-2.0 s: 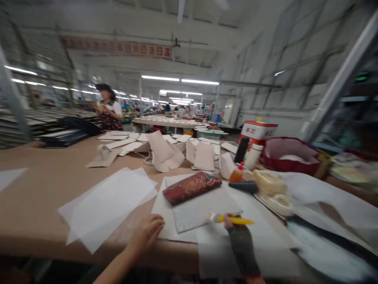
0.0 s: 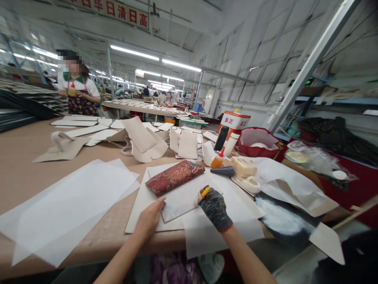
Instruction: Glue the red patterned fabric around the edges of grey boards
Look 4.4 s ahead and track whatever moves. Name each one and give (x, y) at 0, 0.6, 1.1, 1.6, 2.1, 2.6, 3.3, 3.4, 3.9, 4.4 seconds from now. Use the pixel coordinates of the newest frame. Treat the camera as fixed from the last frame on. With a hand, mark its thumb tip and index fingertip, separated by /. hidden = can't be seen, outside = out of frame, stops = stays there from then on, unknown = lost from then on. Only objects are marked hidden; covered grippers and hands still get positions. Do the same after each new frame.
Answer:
yellow-handled glue brush: (203, 193) (190, 199) (233, 180) (215, 190) (265, 194) (246, 200) (235, 182) (232, 184) (197, 196) (180, 203)
red patterned fabric piece with grey back: (183, 198) (183, 198) (192, 191) (192, 190) (178, 173) (176, 176) stops
left hand: (161, 206)/(166, 199) (166, 209)/(168, 212) (165, 206)/(167, 211) (166, 201)/(167, 206) (156, 180)/(157, 181) (164, 194)/(165, 191) (166, 200)/(168, 197) stops
right hand: (197, 194)/(198, 195) (189, 197)/(190, 197) (226, 181)/(228, 181) (215, 185)/(215, 187) (261, 189)/(259, 194) (226, 199)/(228, 200) (227, 182)/(228, 183) (223, 182)/(225, 184) (194, 197)/(195, 195) (175, 206)/(176, 205)

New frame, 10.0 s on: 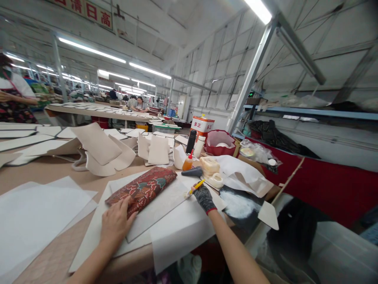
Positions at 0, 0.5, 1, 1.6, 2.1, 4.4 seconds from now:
yellow-handled glue brush: (196, 188) (186, 192) (154, 215) (138, 225) (152, 217) (257, 201)
left hand: (132, 210)/(129, 197) (126, 196)/(124, 188) (130, 213)/(133, 206) (124, 216)/(129, 210) (130, 230)/(133, 231) (134, 218)/(137, 215)
right hand: (196, 185)/(197, 185) (183, 192)/(184, 192) (158, 210)/(159, 208) (134, 226)/(137, 224) (154, 211)/(153, 211) (250, 198)/(250, 201)

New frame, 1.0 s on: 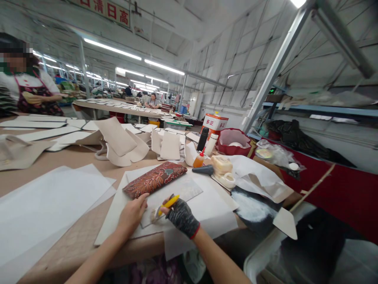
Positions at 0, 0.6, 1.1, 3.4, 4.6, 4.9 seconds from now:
yellow-handled glue brush: (167, 205) (153, 212) (165, 207) (275, 205) (204, 187) (209, 186)
left hand: (145, 201)/(148, 195) (141, 203)/(144, 198) (146, 216)/(148, 217) (148, 205)/(151, 203) stops
right hand: (171, 201)/(172, 199) (150, 212)/(152, 211) (167, 202)/(167, 201) (266, 201)/(267, 204) (205, 183)/(205, 184) (208, 182)/(209, 183)

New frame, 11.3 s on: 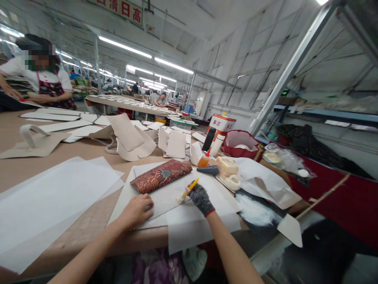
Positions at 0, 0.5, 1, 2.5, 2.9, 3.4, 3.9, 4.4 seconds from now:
yellow-handled glue brush: (190, 188) (222, 181) (203, 188) (174, 194) (211, 180) (223, 181) (213, 183) (194, 187)
red patterned fabric piece with grey back: (172, 195) (180, 189) (165, 175) (162, 176) (162, 176) hidden hidden hidden
red patterned fabric piece with grey back: hidden hidden (172, 195) (172, 195) (175, 194) (172, 176) (163, 175) (162, 176)
left hand: (152, 209)/(153, 209) (153, 195)/(154, 198) (140, 179)/(140, 179) (151, 198)/(155, 195) (153, 210)/(153, 213) (149, 180)/(150, 181) (147, 193)/(152, 188) (148, 199)/(153, 194)
right hand: (188, 187)/(188, 188) (217, 178)/(219, 181) (199, 187)/(200, 188) (169, 196)/(171, 196) (205, 180)/(207, 182) (216, 178)/(216, 181) (207, 181)/(209, 184) (190, 187)/(192, 188)

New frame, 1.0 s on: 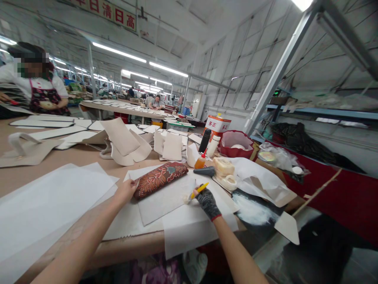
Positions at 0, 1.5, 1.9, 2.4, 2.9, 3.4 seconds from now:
yellow-handled glue brush: (198, 190) (170, 198) (207, 182) (218, 183) (208, 185) (190, 190)
red patterned fabric piece with grey back: (168, 200) (168, 200) (170, 198) (167, 179) (157, 179) (157, 180)
left hand: (134, 185)/(135, 185) (146, 204)/(150, 200) (148, 215)/(148, 219) (143, 185)/(145, 186) (142, 198)/(146, 193) (143, 204)/(148, 199)
right hand: (194, 189)/(196, 190) (164, 200)/(166, 200) (201, 182)/(203, 184) (211, 179)/(212, 183) (202, 183)/(205, 185) (186, 190)/(188, 191)

